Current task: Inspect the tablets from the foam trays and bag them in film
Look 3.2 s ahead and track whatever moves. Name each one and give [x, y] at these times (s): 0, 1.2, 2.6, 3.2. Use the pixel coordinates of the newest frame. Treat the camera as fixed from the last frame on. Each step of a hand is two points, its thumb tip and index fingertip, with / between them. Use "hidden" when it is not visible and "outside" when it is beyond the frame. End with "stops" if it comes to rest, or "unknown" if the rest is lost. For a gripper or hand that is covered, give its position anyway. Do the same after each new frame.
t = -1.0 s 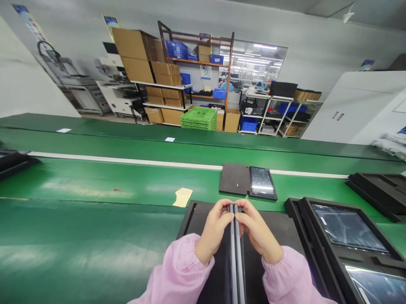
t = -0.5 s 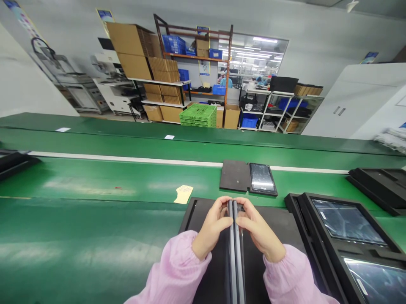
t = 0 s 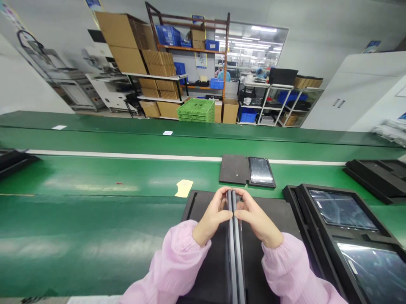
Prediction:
dark grey tablet: [232, 247] [246, 275] [256, 228] [257, 253]
dark grey tablet: [239, 247] [258, 277] [265, 235] [266, 255]
left hand: [231, 212]/[232, 190] [240, 224]/[259, 208] [244, 221]/[245, 195] [248, 225]/[244, 199]
right hand: [236, 213]/[232, 191] [256, 220]/[251, 192] [262, 221]/[259, 193] [258, 234]/[259, 205]

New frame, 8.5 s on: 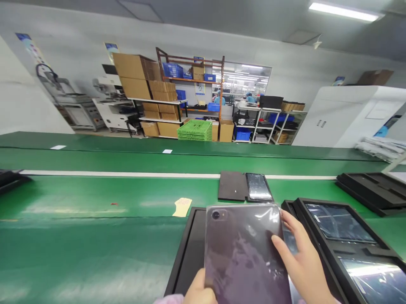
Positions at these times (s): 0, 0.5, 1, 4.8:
dark grey tablet: [245, 258] [255, 261] [245, 246] [328, 218]
right hand: [278, 236]/[282, 215] [284, 243]/[288, 224] [263, 262]/[269, 230] [236, 222]/[235, 220]

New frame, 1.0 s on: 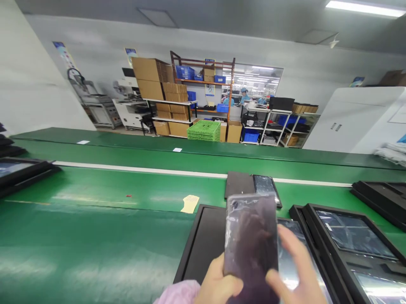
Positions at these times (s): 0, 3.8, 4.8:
dark grey tablet: [251, 247] [348, 231] [348, 231]
black foam tray: hidden [247, 284] [246, 267]
clear plastic film: hidden [214, 261] [193, 268]
left hand: [241, 287]/[247, 254] [191, 262]/[191, 239] unknown
right hand: [271, 263]/[278, 232] [243, 223]/[242, 221] [221, 291]/[223, 261]

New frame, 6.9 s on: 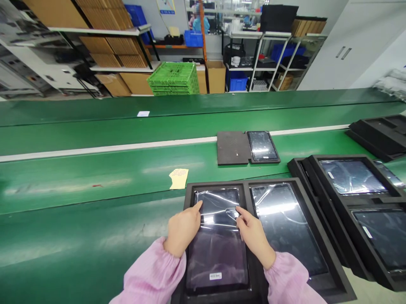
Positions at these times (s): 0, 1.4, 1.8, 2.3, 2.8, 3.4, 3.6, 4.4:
dark grey tablet: [289, 228] [289, 228] [289, 228] [289, 228] [289, 228] [295, 238] [293, 236] [222, 242]
clear plastic film: [289, 228] [289, 228] [298, 236] [308, 258] [291, 211] [306, 245] [302, 244] [220, 253]
left hand: [194, 212]/[200, 202] [270, 276]/[282, 261] [269, 244]/[265, 225] [263, 239]/[259, 214] [252, 231]/[257, 203] [272, 225]/[267, 229] [275, 229]/[267, 221] [199, 237]/[192, 216]
right hand: [239, 218]/[235, 208] [286, 188]/[285, 186] [289, 194]/[288, 197] [339, 257]/[318, 256] [297, 210]/[297, 214] [319, 248]/[304, 233] [309, 229]/[300, 214] [235, 221]/[237, 220]

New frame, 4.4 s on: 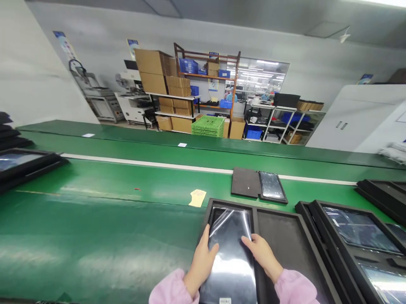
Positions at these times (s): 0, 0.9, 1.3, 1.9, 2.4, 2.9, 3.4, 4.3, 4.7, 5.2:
dark grey tablet: [219, 211] [243, 253] [240, 261] [239, 246] [238, 235] [231, 233] [230, 231] [231, 240] [232, 251] [240, 255]
dark grey tablet: [230, 258] [244, 262] [240, 273] [242, 256] [244, 236] [237, 235] [236, 234] [237, 243] [239, 252] [249, 257]
left hand: [213, 243]/[209, 226] [220, 263]/[219, 239] [214, 278]/[218, 250] [210, 251]/[215, 235] [233, 209]/[229, 200] [230, 202]/[231, 194] [231, 200]/[230, 194] [231, 211]/[231, 193] [232, 210]/[230, 192] [238, 220]/[230, 199]
right hand: [243, 237]/[244, 240] [273, 276]/[266, 243] [278, 296]/[269, 256] [253, 262]/[249, 242] [241, 247]/[238, 231] [233, 200]/[232, 194] [232, 199]/[230, 195] [232, 209]/[231, 193] [233, 209]/[233, 192] [245, 238]/[244, 211]

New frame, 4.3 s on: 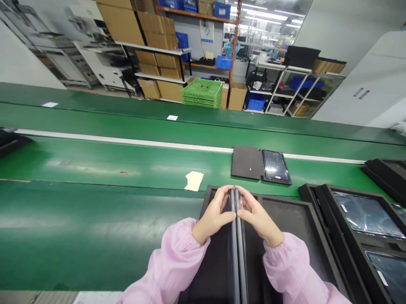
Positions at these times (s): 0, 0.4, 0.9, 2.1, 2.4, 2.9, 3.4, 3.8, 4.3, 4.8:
dark grey tablet: [234, 247] [235, 259] [246, 267] [251, 271] [253, 261] [256, 237] [276, 278] [273, 303] outside outside
dark grey tablet: [241, 247] [243, 259] [256, 268] [262, 273] [263, 263] [265, 237] [289, 282] outside outside outside
left hand: [235, 212]/[234, 187] [236, 211]/[233, 186] [244, 222]/[233, 194] [247, 199]/[256, 201] [244, 195]/[254, 197] [243, 211]/[243, 194] [268, 240]/[263, 200] [266, 257]/[258, 211] [259, 240]/[257, 219] outside/[289, 255]
right hand: [236, 209]/[234, 186] [237, 210]/[237, 184] [254, 254]/[252, 212] [250, 200]/[249, 186] [250, 197]/[248, 184] [250, 199]/[250, 185] [297, 243]/[282, 206] [288, 258]/[273, 216] [284, 254]/[273, 225] outside/[377, 295]

